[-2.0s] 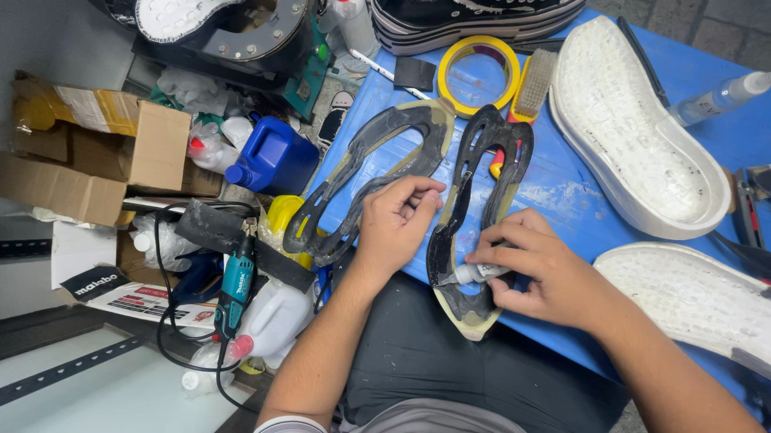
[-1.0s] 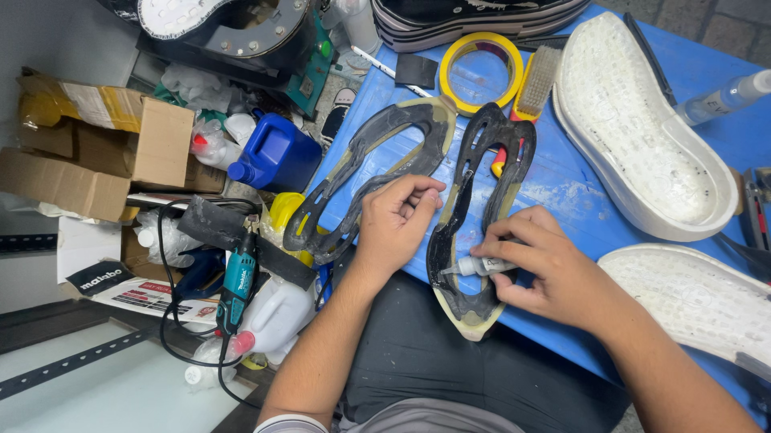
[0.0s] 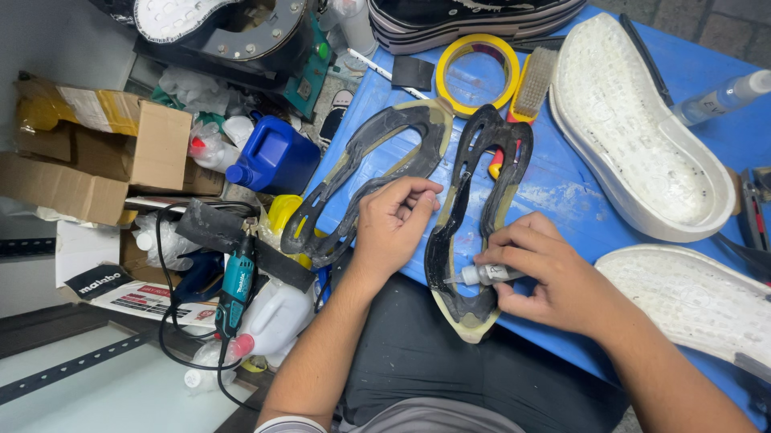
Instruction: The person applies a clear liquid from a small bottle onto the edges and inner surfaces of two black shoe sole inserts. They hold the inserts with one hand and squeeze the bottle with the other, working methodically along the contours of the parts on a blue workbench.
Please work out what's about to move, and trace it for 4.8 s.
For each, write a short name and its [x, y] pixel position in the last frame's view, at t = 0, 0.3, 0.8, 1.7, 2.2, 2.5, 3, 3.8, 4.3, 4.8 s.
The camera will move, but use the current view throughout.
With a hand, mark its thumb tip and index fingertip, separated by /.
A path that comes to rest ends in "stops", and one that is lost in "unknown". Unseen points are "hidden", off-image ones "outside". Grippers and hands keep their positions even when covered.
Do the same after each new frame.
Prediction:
small clear glue bottle: [487, 274] [489, 265] [491, 261] [491, 282] [491, 283] [476, 260] [476, 253] [488, 278] [496, 289] [495, 293]
right hand: [501, 290]/[480, 263] [500, 286]/[480, 255] [500, 281]/[483, 250] [505, 300]/[482, 271] [505, 299]/[481, 274] [483, 280]/[468, 248] [485, 274]/[471, 238] [502, 294]/[481, 267] [515, 305]/[487, 278] [516, 309]/[490, 283]

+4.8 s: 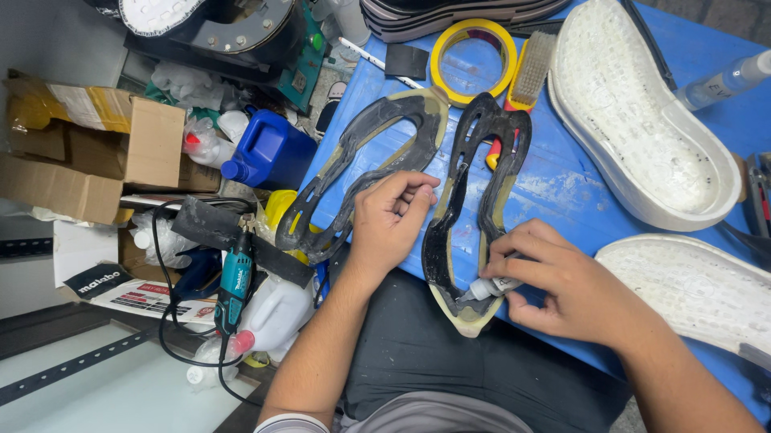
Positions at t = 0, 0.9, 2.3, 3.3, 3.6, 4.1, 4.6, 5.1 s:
black shoe sole insert: [473, 213] [473, 213] [471, 200] [490, 190] [472, 198] [468, 204] stops
small clear glue bottle: [494, 286] [521, 291] [631, 285] [657, 271] [631, 245] [584, 223] [564, 219] [564, 224]
left hand: [426, 189]/[433, 182] [424, 188]/[432, 179] [507, 208]/[510, 191] [521, 169]/[507, 160] [494, 182]/[481, 173] [489, 191]/[486, 188] [473, 192]/[492, 193] [442, 169]/[445, 157]
right hand: [516, 302]/[488, 276] [531, 313]/[518, 277] [621, 304]/[642, 264] [645, 295]/[673, 252] [630, 270]/[641, 222] [585, 246]/[583, 203] [576, 243]/[563, 198] [577, 245]/[561, 209]

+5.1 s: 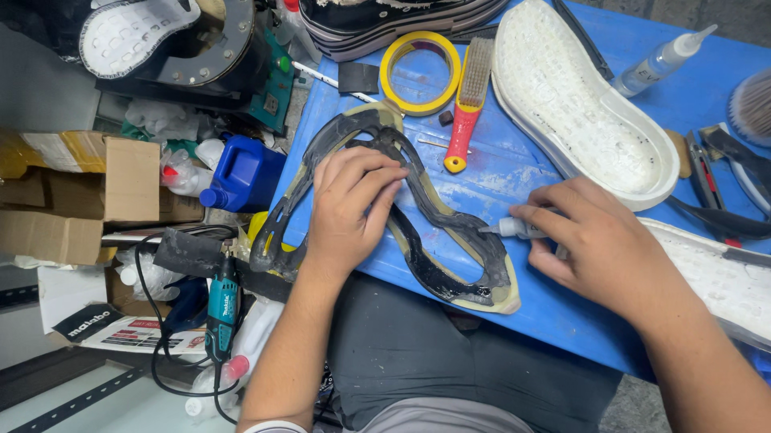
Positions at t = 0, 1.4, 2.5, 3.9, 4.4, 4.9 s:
small clear glue bottle: [524, 229] [532, 231] [548, 261] [547, 279] [548, 284] [548, 286]
left hand: [399, 185]/[399, 174] [385, 184]/[387, 178] stops
right hand: [538, 248]/[519, 214] [543, 254]/[523, 213] [554, 283]/[537, 242] [560, 297]/[537, 264] [560, 302]/[533, 269] [561, 304]/[537, 271]

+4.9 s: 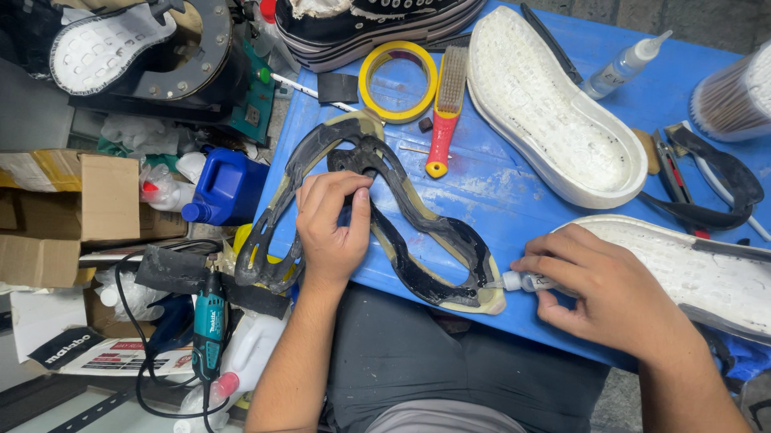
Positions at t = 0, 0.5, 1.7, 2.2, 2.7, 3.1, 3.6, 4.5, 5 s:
small clear glue bottle: [530, 281] [521, 280] [507, 284] [521, 269] [521, 265] [517, 257] [517, 252] [518, 254] [511, 239]
right hand: [543, 297]/[519, 267] [532, 296]/[507, 269] [522, 297]/[497, 271] [531, 286]/[509, 256] [528, 284]/[510, 250] [526, 279]/[508, 246] [520, 273]/[501, 236] [523, 274]/[503, 238] [521, 262]/[502, 228]

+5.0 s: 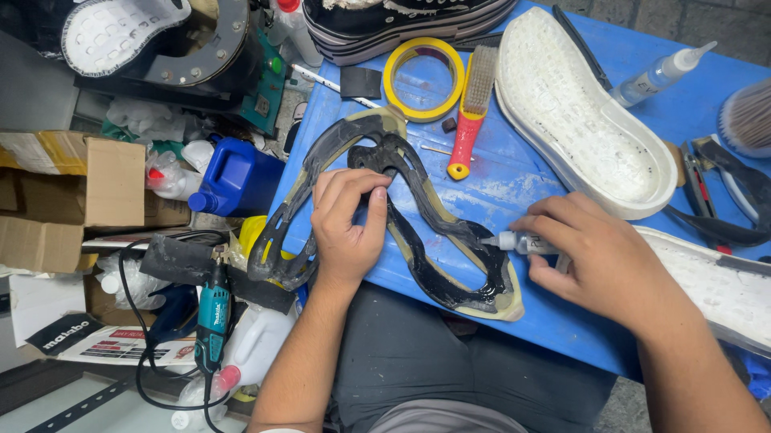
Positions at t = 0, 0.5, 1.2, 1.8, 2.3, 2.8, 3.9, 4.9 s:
black shoe sole insert: [430, 225] [430, 225] [430, 225] [432, 226] [440, 226] [446, 228] [452, 229] [454, 226]
small clear glue bottle: [530, 243] [536, 246] [531, 238] [544, 203] [549, 199] stops
left hand: [381, 188]/[384, 182] [381, 188]/[384, 182] [383, 187]/[385, 180] [439, 232]/[462, 209] [449, 235]/[464, 212] [455, 239]/[470, 211] [458, 238]/[474, 209] [456, 231]/[490, 182]
right hand: [538, 267]/[521, 231] [540, 267]/[525, 231] [535, 259]/[523, 222] [541, 226]/[580, 160] [592, 245]/[641, 192] [558, 312]/[547, 266] [553, 314]/[551, 259] [552, 303]/[551, 251]

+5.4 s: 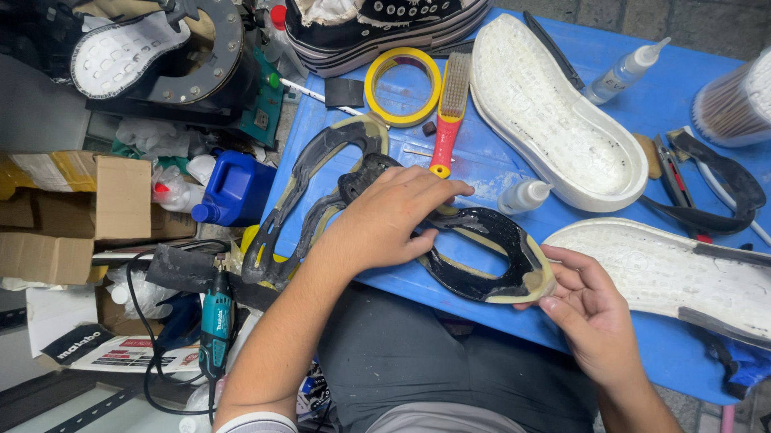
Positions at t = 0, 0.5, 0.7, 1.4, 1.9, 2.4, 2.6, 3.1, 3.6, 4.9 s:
black shoe sole insert: [441, 230] [436, 232] [437, 235] [457, 240] [459, 240] [467, 242] [478, 244] [492, 220] [448, 183] [446, 215]
left hand: [432, 236]/[467, 188] [417, 228]/[444, 198] [419, 231]/[449, 203] [435, 229]/[456, 200] [436, 232]/[456, 201] [442, 233]/[459, 201] [445, 238]/[456, 203] [437, 232]/[427, 195] [428, 230]/[401, 194] [406, 215]/[414, 203]
right hand: [544, 300]/[542, 250] [542, 305]/[534, 263] [541, 312]/[534, 271] [579, 315]/[584, 266] [584, 315]/[591, 267] [583, 318]/[601, 257] [603, 307]/[637, 248] [607, 262]/[659, 192] [509, 119]/[506, 86] [533, 115]/[526, 91]

